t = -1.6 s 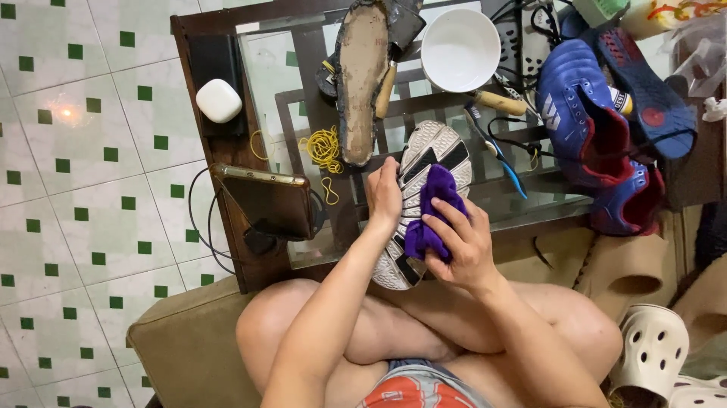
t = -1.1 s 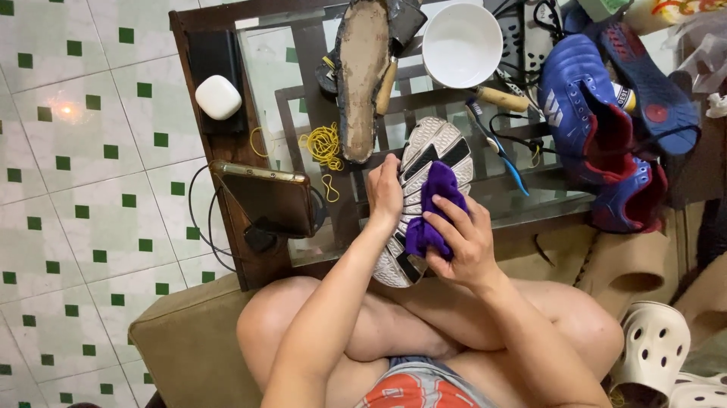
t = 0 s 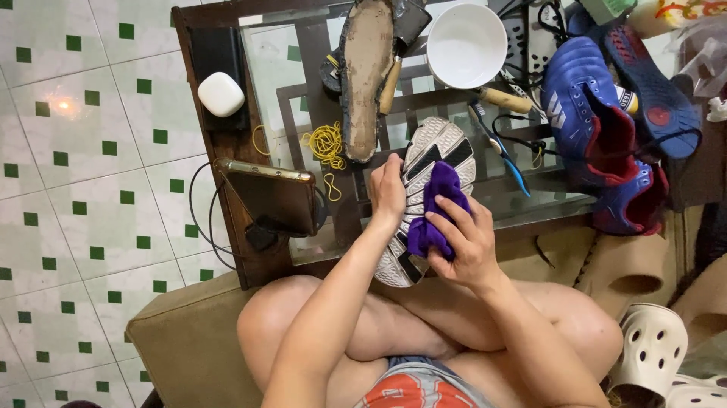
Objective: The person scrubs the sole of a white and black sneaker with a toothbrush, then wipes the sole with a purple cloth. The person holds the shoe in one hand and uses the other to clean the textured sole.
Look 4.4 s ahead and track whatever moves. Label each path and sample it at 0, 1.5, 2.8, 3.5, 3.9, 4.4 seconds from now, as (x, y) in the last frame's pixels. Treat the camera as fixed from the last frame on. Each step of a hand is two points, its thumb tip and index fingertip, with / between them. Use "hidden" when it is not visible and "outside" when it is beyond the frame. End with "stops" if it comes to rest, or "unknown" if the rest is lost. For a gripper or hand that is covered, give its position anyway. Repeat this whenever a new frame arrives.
purple cloth: (437, 210) (485, 198) (434, 260) (489, 299) (469, 260) (468, 260)
left hand: (395, 158)/(410, 172) (396, 161)/(411, 175) (377, 157)/(409, 168) (386, 154)/(406, 163) stops
right hand: (431, 245)/(426, 215) (506, 195)/(505, 181) (414, 254)/(417, 243) (456, 274)/(457, 271) (462, 227)/(465, 231) (462, 226)/(465, 229)

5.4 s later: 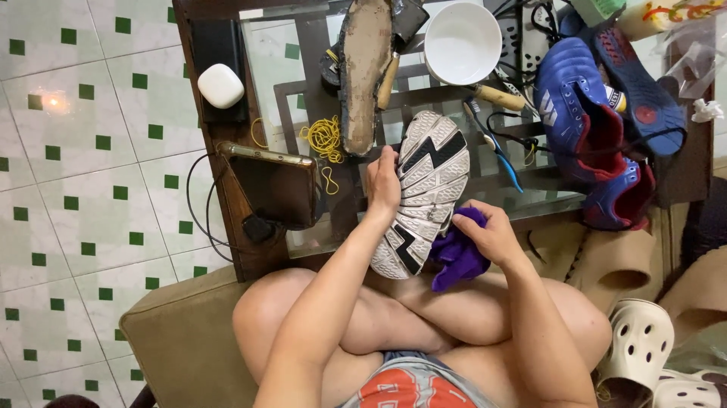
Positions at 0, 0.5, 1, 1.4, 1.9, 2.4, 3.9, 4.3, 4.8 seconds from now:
white-soled black shoe: (423, 194) (422, 193) (422, 194) (422, 192) (422, 192) (422, 193) (423, 195) (401, 209) (401, 206)
purple cloth: (460, 250) (460, 250) (459, 250) (460, 249) (459, 250) (458, 250) (463, 247) (444, 258) (429, 263)
left hand: (389, 148)/(403, 158) (389, 147)/(402, 158) (389, 150)/(404, 161) (390, 151)/(404, 163) (389, 151)/(403, 163) (389, 152)/(403, 162) (389, 149)/(400, 157) (365, 164)/(378, 173) (364, 159)/(377, 169)
right hand: (456, 217)/(457, 222) (454, 216)/(456, 221) (453, 217)/(456, 221) (454, 215)/(456, 221) (454, 215)/(456, 222) (454, 214)/(457, 221) (457, 211)/(460, 218) (436, 219)/(442, 225) (428, 224)/(435, 231)

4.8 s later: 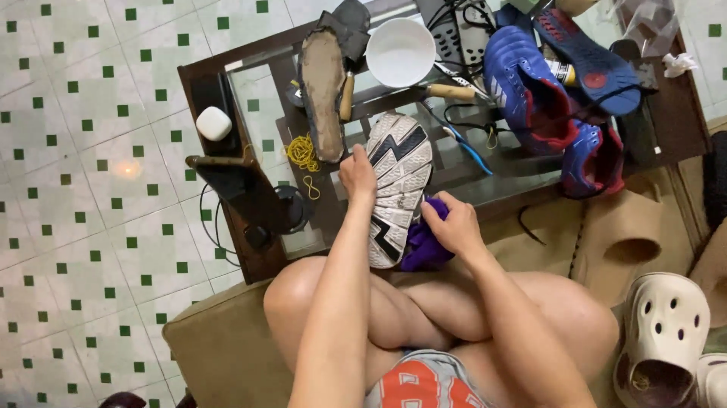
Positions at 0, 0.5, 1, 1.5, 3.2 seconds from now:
white-soled black shoe: (396, 189) (402, 190) (408, 188) (408, 184) (422, 200)
purple cloth: (426, 239) (445, 158) (395, 185) (421, 284) hidden
left hand: (359, 144)/(371, 155) (368, 152)/(375, 162) (375, 139)/(387, 152) (381, 130)/(385, 138) (417, 147)/(412, 166)
right hand: (423, 203)/(430, 209) (477, 141)/(472, 142) (390, 209)/(389, 193) (431, 284)/(430, 274) unknown

